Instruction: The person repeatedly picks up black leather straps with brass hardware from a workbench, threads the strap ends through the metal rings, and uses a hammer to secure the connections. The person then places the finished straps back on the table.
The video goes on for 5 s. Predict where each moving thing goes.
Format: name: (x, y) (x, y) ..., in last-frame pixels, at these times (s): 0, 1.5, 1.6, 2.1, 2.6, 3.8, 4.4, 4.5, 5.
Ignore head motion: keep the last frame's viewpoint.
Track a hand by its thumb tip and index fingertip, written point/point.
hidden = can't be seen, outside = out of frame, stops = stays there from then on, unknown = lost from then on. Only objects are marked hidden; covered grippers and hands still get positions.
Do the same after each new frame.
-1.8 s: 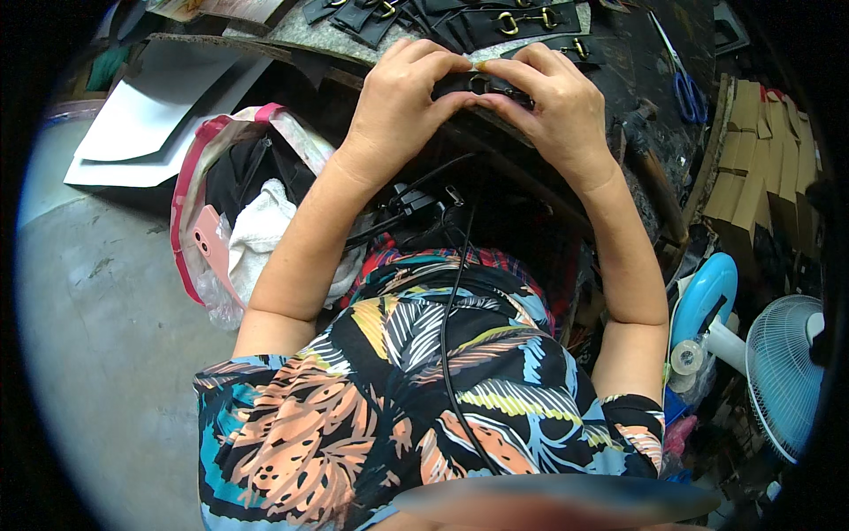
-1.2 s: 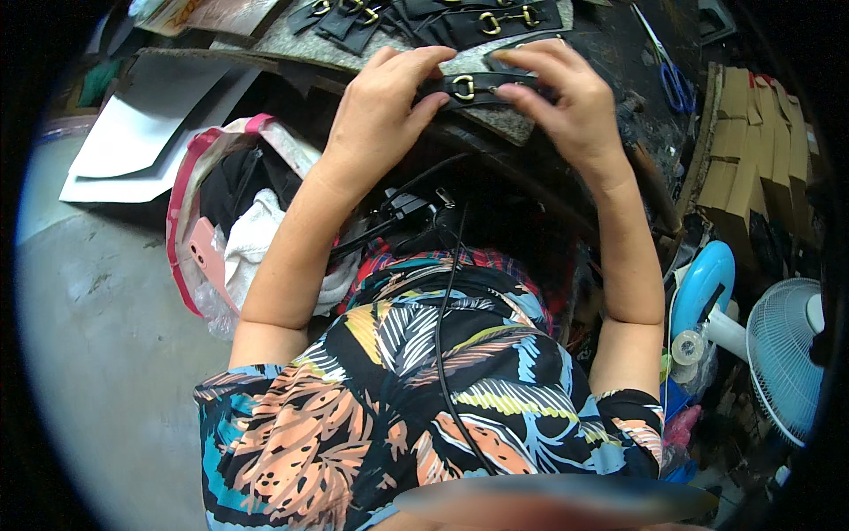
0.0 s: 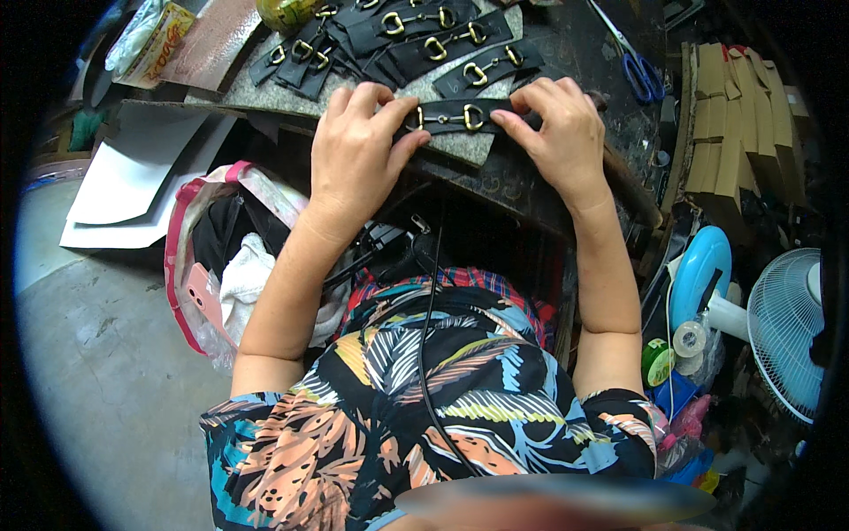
black leather strap with brass horsebit: (444, 118) (450, 42) (446, 38) (443, 25) (449, 30) (449, 43) stops
black leather strap with brass horsebit: hidden outside outside outside (560, 13) (495, 107) (494, 116) (482, 110) (438, 116)
black leather strap with brass horsebit: hidden hidden hidden hidden outside (582, 52) (579, 55) stops
left hand: (418, 136)/(411, 103) (472, 77)/(490, 42) (468, 72)/(482, 36) (468, 56)/(479, 22) (475, 50)/(479, 10) (447, 111)/(458, 64) (480, 136)/(463, 50) (466, 151)/(463, 91) (456, 132)/(452, 99)
right hand: (494, 119)/(516, 110) (551, 79)/(556, 51) (582, 112)/(590, 90) outside outside (609, 69)/(612, 51) (530, 113)/(525, 90) (526, 102)/(513, 82) (500, 102)/(495, 85)

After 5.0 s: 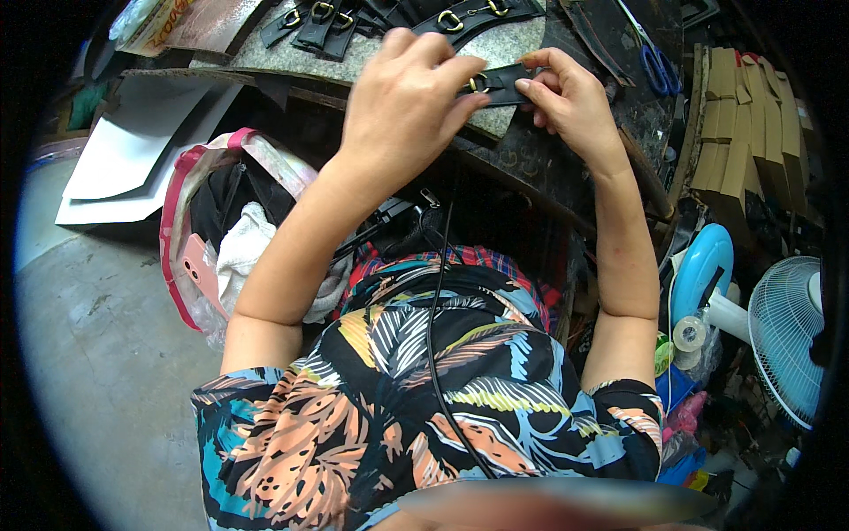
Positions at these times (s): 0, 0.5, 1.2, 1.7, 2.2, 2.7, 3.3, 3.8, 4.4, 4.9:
black leather strap with brass horsebit: (458, 88) (453, 92) (445, 104) (456, 97) (458, 97) (460, 88) (453, 92) (452, 91) (452, 89) (456, 83)
left hand: (475, 104)/(474, 70) (489, 99)/(481, 63) (496, 100)/(487, 80) (485, 104)/(478, 78) (487, 105)/(479, 81) (464, 103)/(460, 75) (389, 103)/(386, 115) (397, 102)/(402, 92) (402, 93)/(387, 64) (405, 98)/(412, 75)
right hand: (519, 80)/(515, 63) (515, 87)/(501, 76) (507, 85)/(498, 78) (510, 79)/(504, 68) (511, 84)/(516, 67) (517, 88)/(512, 78) (470, 111)/(439, 96) (468, 112)/(437, 97) (471, 109)/(442, 94) (512, 85)/(513, 74)

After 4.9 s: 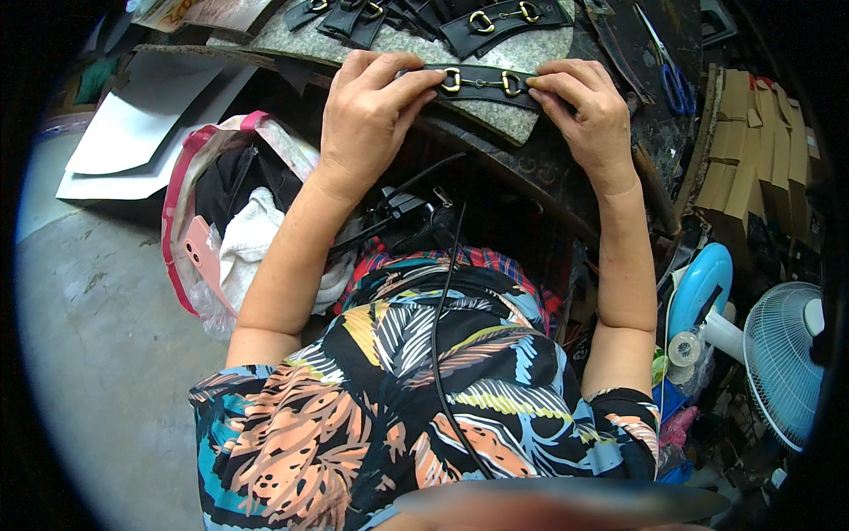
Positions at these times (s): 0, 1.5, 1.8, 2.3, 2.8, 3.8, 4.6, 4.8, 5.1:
black leather strap with brass horsebit: (480, 84) (480, 82) (482, 82) (482, 82) (491, 83) (480, 84) (442, 78) (440, 79) (472, 74)
left hand: (428, 94)/(437, 72) (431, 99)/(433, 77) (435, 94)/(431, 53) (442, 93)/(444, 68) (513, 91)/(512, 65) (438, 64)/(454, 37) (429, 88)/(426, 66) (439, 97)/(445, 61) (443, 94)/(441, 64)
right hand: (534, 91)/(536, 81) (557, 70)/(555, 56) (517, 93)/(525, 76) (543, 82)/(543, 68) (548, 81)/(543, 57) (559, 70)/(553, 48) (448, 87)/(454, 72) (456, 89)/(460, 65) (592, 64)/(602, 43)

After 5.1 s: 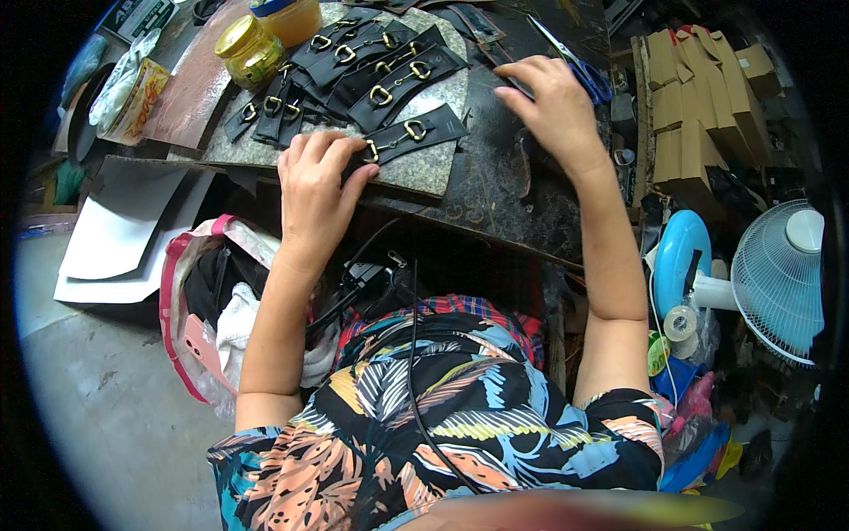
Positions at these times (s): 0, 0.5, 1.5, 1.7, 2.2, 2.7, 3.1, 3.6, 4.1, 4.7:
black leather strap with brass horsebit: (509, 69) (493, 87) (414, 170) (416, 167) (411, 170) (402, 175) (402, 175) (419, 167) (430, 170) (431, 164)
left hand: (370, 169)/(360, 143) (382, 162)/(361, 129) (435, 180)/(426, 155) (433, 172)/(426, 151) (427, 177)/(423, 155) (366, 164)/(373, 140) (372, 181)/(370, 148) (385, 182)/(386, 150) (397, 181)/(403, 150) (406, 173)/(413, 155)
right hand: (494, 94)/(499, 70) (521, 100)/(509, 86) (458, 141)/(444, 126) (465, 145)/(445, 124) (458, 155)/(441, 135) (451, 146)/(444, 128) (459, 142)/(446, 126) (446, 143)/(436, 118) (425, 176)/(419, 148) (426, 168)/(411, 137)

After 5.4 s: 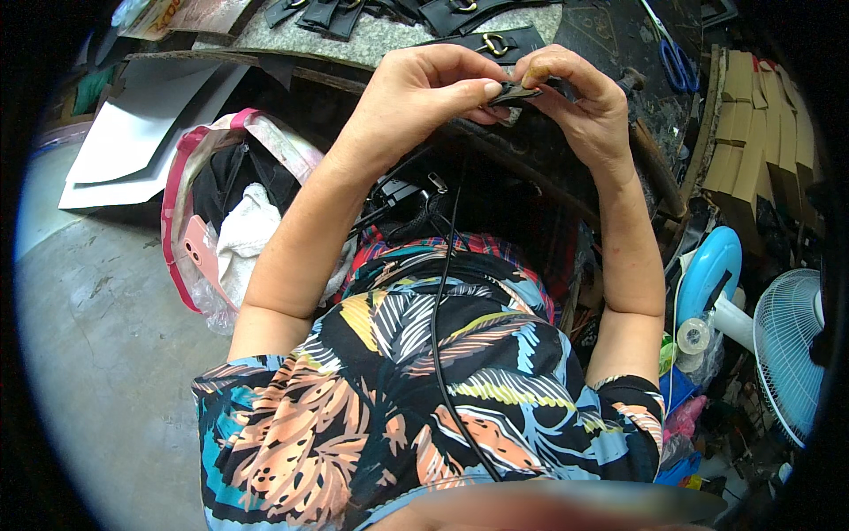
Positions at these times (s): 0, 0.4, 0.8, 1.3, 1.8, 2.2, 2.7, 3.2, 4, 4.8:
black leather strap with brass horsebit: (520, 93) (509, 100) (528, 93) (529, 104) (531, 106) (527, 107) (519, 89) (509, 89) (467, 90) (478, 80)
left hand: (493, 87)/(503, 78) (479, 93)/(483, 84) (475, 80)/(483, 71) (476, 97)/(501, 53) (470, 91)/(491, 46) (447, 74)/(490, 36) (484, 65)/(473, 32) (493, 65)/(506, 44) (448, 101)/(452, 71) (420, 103)/(399, 82)
right hand: (517, 95)/(519, 78) (511, 108)/(505, 94) (521, 93)/(509, 58) (522, 86)/(514, 65) (532, 96)/(517, 53) (527, 103)/(511, 54) (528, 86)/(527, 34) (531, 79)/(525, 35) (514, 79)/(511, 52) (482, 91)/(475, 75)

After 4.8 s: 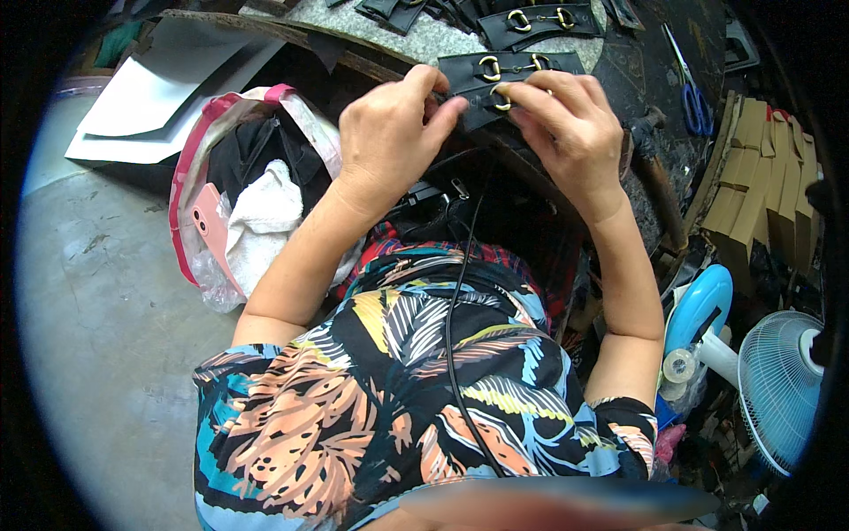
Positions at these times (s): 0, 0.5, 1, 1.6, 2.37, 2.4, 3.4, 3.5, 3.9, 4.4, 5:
black leather strap with brass horsebit: (520, 97) (524, 99) (530, 99) (522, 98) (531, 101) (538, 103) (561, 106) (557, 100) (560, 100) (558, 103) (552, 102)
hammer with wooden handle: (654, 170) (654, 170) (657, 170) (622, 158) (641, 160) (640, 159) (655, 183) stops
left hand: (460, 109)/(445, 86) (460, 99)/(454, 80) (492, 110)/(499, 85) (507, 112)/(522, 95) (471, 128)/(476, 112) (476, 128)/(483, 114) (519, 124)/(518, 80) (518, 107)/(526, 77) (530, 114)/(528, 90) (535, 117)/(527, 99) (510, 91)/(515, 80)
right hand: (521, 108)/(519, 92) (522, 108)/(512, 95) (650, 177)/(665, 160) (620, 166)/(633, 140) (637, 177)/(651, 147) (634, 176)/(648, 145) (551, 124)/(558, 105) (534, 111)/(543, 95) (543, 108)/(544, 101) (547, 102)/(544, 100) (539, 106)/(542, 105)

